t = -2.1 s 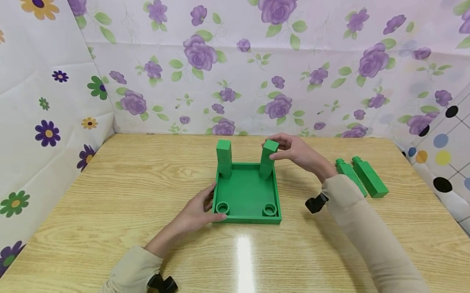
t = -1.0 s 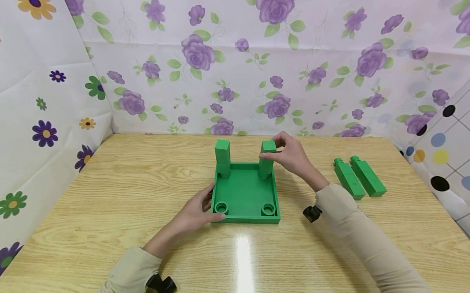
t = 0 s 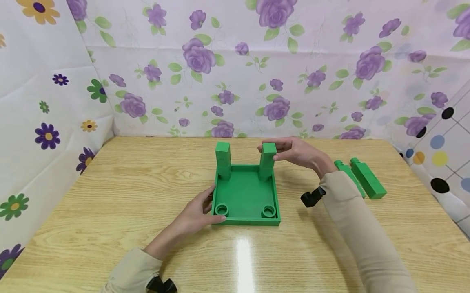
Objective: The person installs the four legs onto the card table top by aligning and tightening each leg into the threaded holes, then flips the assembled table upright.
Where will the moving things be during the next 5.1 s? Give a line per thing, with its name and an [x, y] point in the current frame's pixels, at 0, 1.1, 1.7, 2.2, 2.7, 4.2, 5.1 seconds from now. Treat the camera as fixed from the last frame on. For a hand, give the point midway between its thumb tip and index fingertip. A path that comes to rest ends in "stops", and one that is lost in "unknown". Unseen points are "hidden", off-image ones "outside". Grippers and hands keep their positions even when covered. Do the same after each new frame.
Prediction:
right hand: [263, 150] [261, 152] [263, 154] [263, 154] [263, 153] [348, 186] [349, 188]

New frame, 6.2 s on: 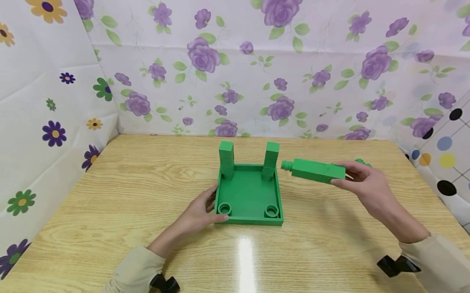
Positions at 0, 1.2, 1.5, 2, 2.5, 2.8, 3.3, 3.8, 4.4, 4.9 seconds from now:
green square table leg: [314, 171] [265, 174] [254, 174] [229, 188] [224, 194] stops
right hand: [325, 172] [271, 157] [251, 159] [221, 173] [212, 183] [213, 186] [219, 182] [216, 186] [218, 187] [215, 182]

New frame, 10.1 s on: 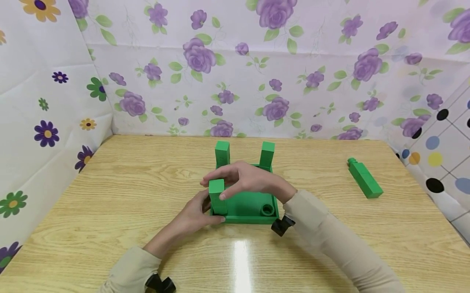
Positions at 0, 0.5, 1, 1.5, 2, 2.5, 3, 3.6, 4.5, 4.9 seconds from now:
right hand: [209, 188] [211, 187] [212, 189] [212, 190] [209, 191] [214, 184] [214, 187] [217, 196] [211, 188] [211, 188]

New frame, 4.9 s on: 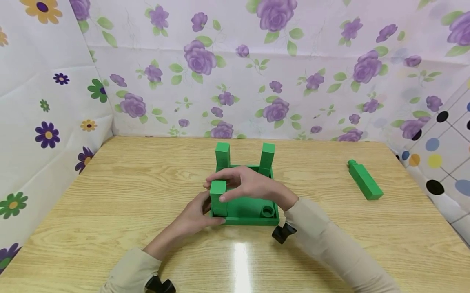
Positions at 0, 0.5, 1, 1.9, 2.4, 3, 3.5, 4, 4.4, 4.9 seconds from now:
green square table leg: [365, 180] [365, 180] [365, 180] [365, 180] [365, 180] [365, 180] [366, 178] [366, 179] [360, 167] [341, 161]
right hand: [211, 190] [212, 190] [212, 190] [255, 181] [329, 160] [369, 177] [363, 183] [365, 185] [360, 174] [345, 167]

